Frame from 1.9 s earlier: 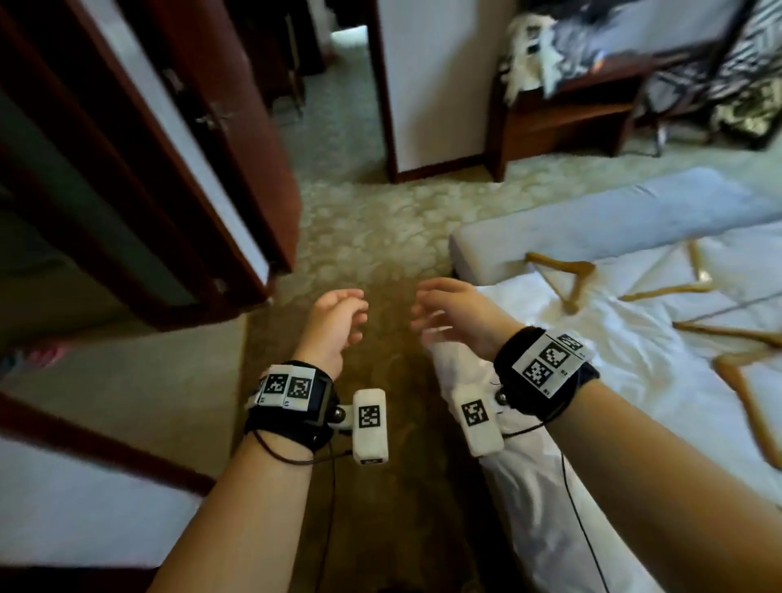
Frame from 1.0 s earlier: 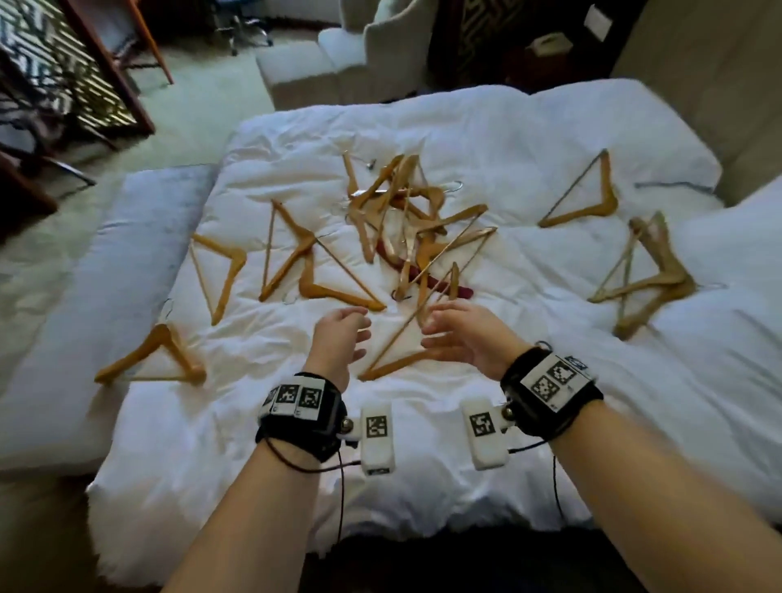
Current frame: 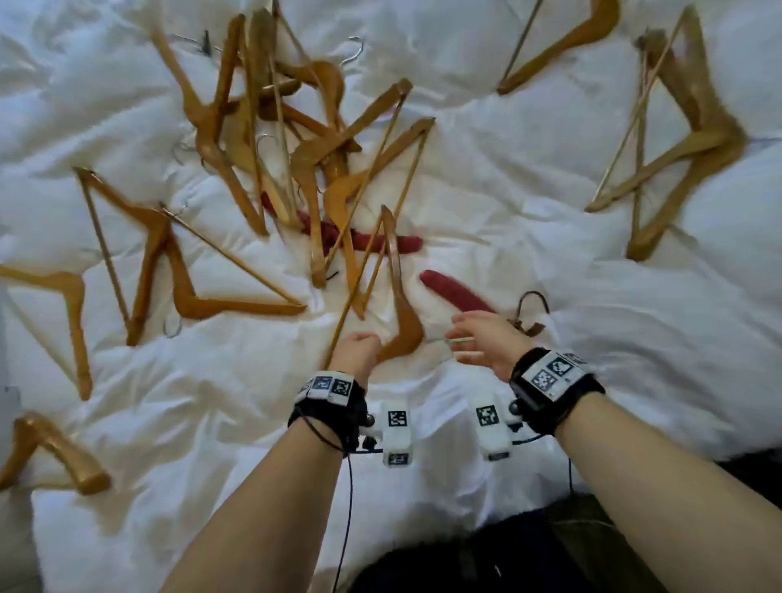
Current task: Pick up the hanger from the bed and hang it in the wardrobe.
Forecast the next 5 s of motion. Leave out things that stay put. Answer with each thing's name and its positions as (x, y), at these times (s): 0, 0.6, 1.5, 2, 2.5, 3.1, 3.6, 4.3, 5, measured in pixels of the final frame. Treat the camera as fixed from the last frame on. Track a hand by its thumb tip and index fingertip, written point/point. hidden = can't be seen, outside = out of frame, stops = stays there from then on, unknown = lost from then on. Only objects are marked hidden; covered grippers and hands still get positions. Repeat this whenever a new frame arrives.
wooden hanger: (406, 325) (407, 323) (421, 364) (417, 367) (368, 337) (359, 198) (290, 124) outside hidden
left hand: (380, 342)/(386, 339) (389, 356)/(397, 353) (396, 410)/(399, 400) (378, 411)/(381, 401) (310, 357)/(316, 361) (304, 312)/(279, 334) (269, 365)/(257, 407) outside outside
right hand: (456, 323)/(450, 320) (435, 341)/(438, 330) (454, 372)/(447, 367) (448, 364)/(451, 349) (451, 331)/(443, 314) (458, 252)/(457, 221) (421, 193)/(421, 56) (129, 560)/(133, 552) outside

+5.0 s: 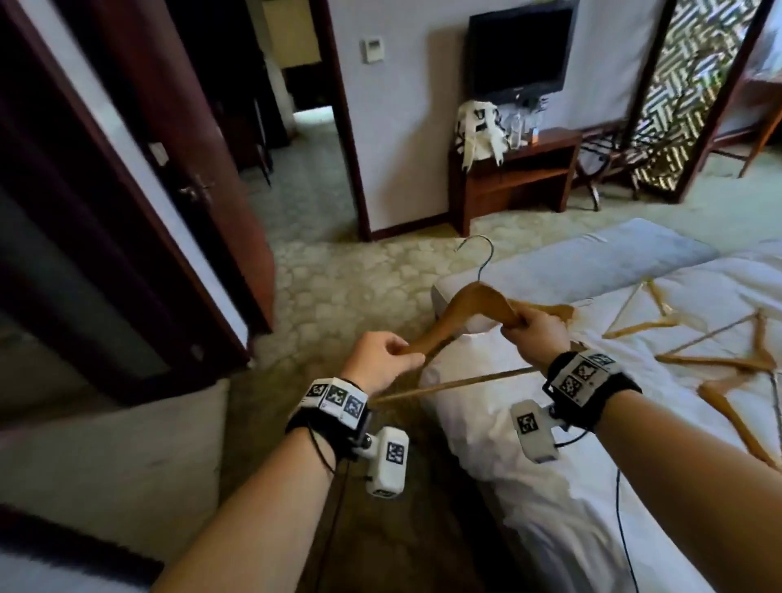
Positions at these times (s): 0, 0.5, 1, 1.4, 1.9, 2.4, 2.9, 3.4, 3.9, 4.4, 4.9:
wooden hanger: (475, 302) (269, 329) (108, 510) outside hidden hidden hidden hidden hidden hidden hidden
left hand: (425, 357)/(413, 353) (149, 411)/(175, 422) outside outside outside unknown
right hand: (503, 328)/(503, 327) (323, 344)/(331, 344) (190, 477)/(203, 472) outside outside unknown

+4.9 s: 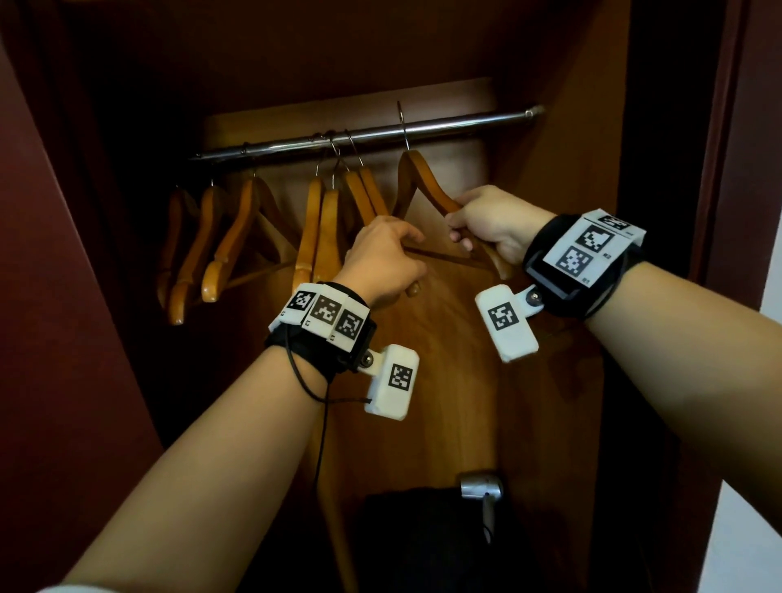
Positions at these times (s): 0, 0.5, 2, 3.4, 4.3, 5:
wooden hanger: (415, 171) (400, 191) (316, 217) (316, 268) hidden hidden
bunch of wooden hangers: (315, 232) (310, 234) (248, 239) (267, 298) hidden hidden
left hand: (427, 269)/(429, 239) (385, 237)/(383, 224) (306, 263)/(310, 252) outside unknown
right hand: (449, 218)/(442, 224) (425, 234)/(416, 238) (335, 249)/(324, 248) outside unknown

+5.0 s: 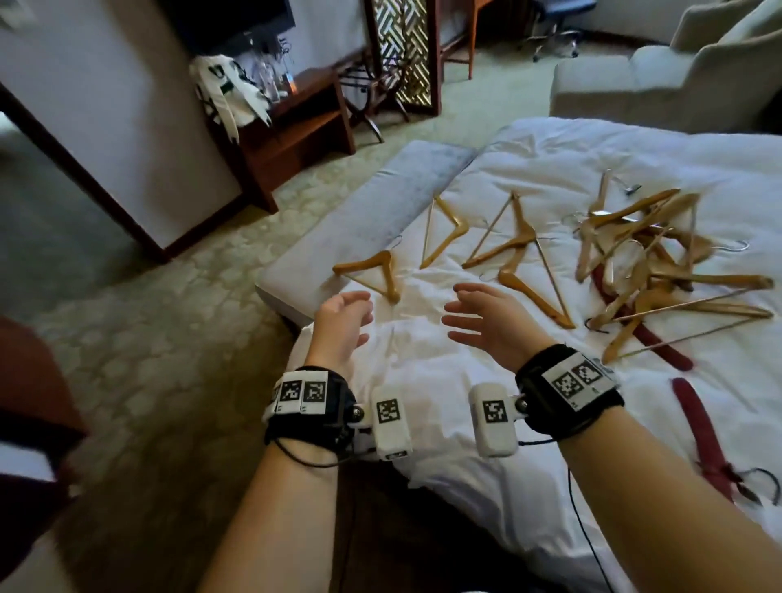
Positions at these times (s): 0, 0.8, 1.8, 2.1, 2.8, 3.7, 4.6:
wide-shouldered wooden hanger: (380, 262) (380, 262) (381, 257) (383, 259) (387, 250) (389, 219) (130, 348)
left hand: (368, 304)/(371, 295) (387, 243)/(388, 235) (367, 291)/(369, 289) (364, 293)/(366, 292) (362, 267)/(365, 265) (385, 239)/(385, 234) (210, 338)/(215, 344)
right hand: (460, 294)/(453, 289) (445, 236)/(441, 237) (386, 283)/(390, 283) (380, 285)/(385, 287) (386, 273)/(388, 272) (420, 255)/(427, 254) (290, 371)/(285, 354)

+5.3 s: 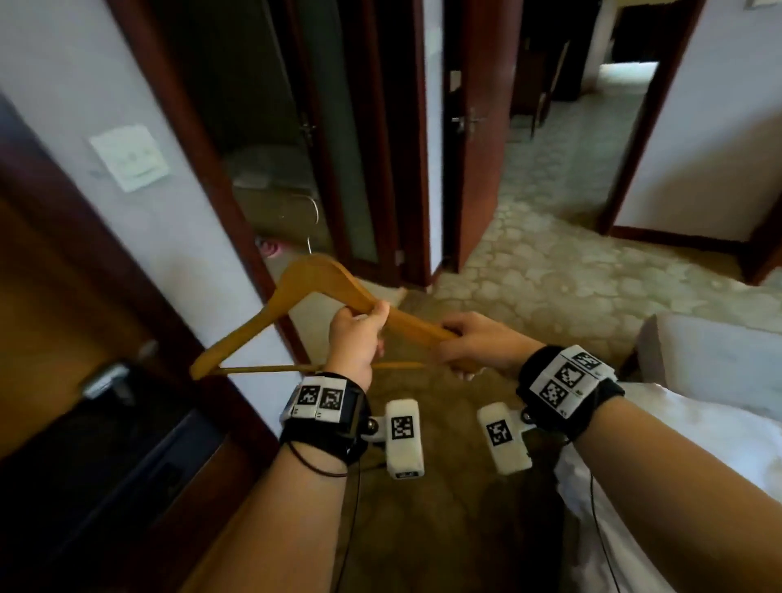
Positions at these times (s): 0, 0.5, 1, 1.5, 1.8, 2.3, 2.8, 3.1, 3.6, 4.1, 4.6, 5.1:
wide-shouldered wooden hanger: (315, 275) (58, 470) outside outside outside outside outside outside outside outside outside outside
left hand: (382, 301)/(378, 309) (205, 427)/(204, 431) outside/(6, 428) outside outside outside outside outside outside outside outside outside
right hand: (432, 358)/(429, 348) (276, 475)/(275, 458) (78, 466)/(100, 442) outside outside outside outside outside outside outside outside outside

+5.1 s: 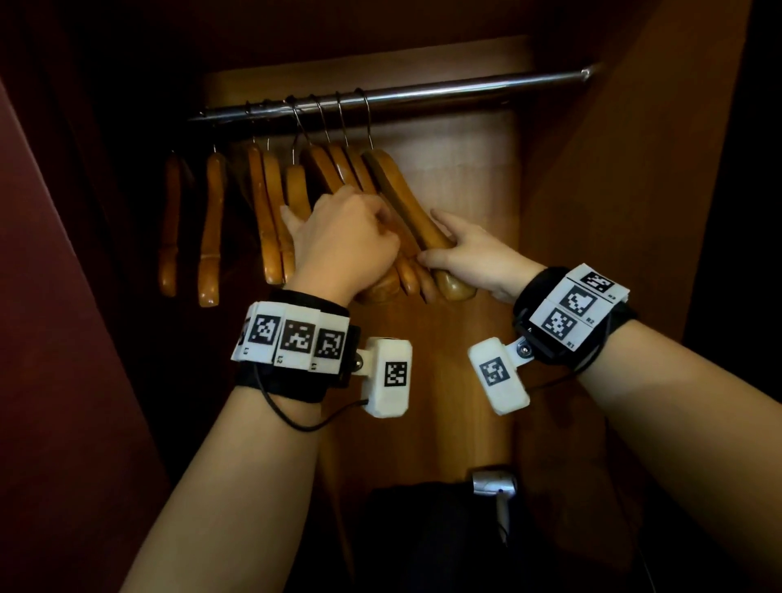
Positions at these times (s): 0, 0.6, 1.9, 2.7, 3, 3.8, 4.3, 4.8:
wide-shouldered wooden hanger: (396, 190) (362, 201) (336, 223) (364, 242) hidden hidden hidden hidden
bunch of wooden hangers: (291, 208) (266, 214) (227, 230) (244, 260) hidden hidden hidden hidden
left hand: (391, 226)/(396, 217) (370, 309)/(381, 255) (382, 316)/(389, 295) outside/(665, 580) outside unknown
right hand: (421, 252)/(422, 207) (375, 274)/(377, 222) (397, 314)/(414, 254) outside/(733, 575) unknown

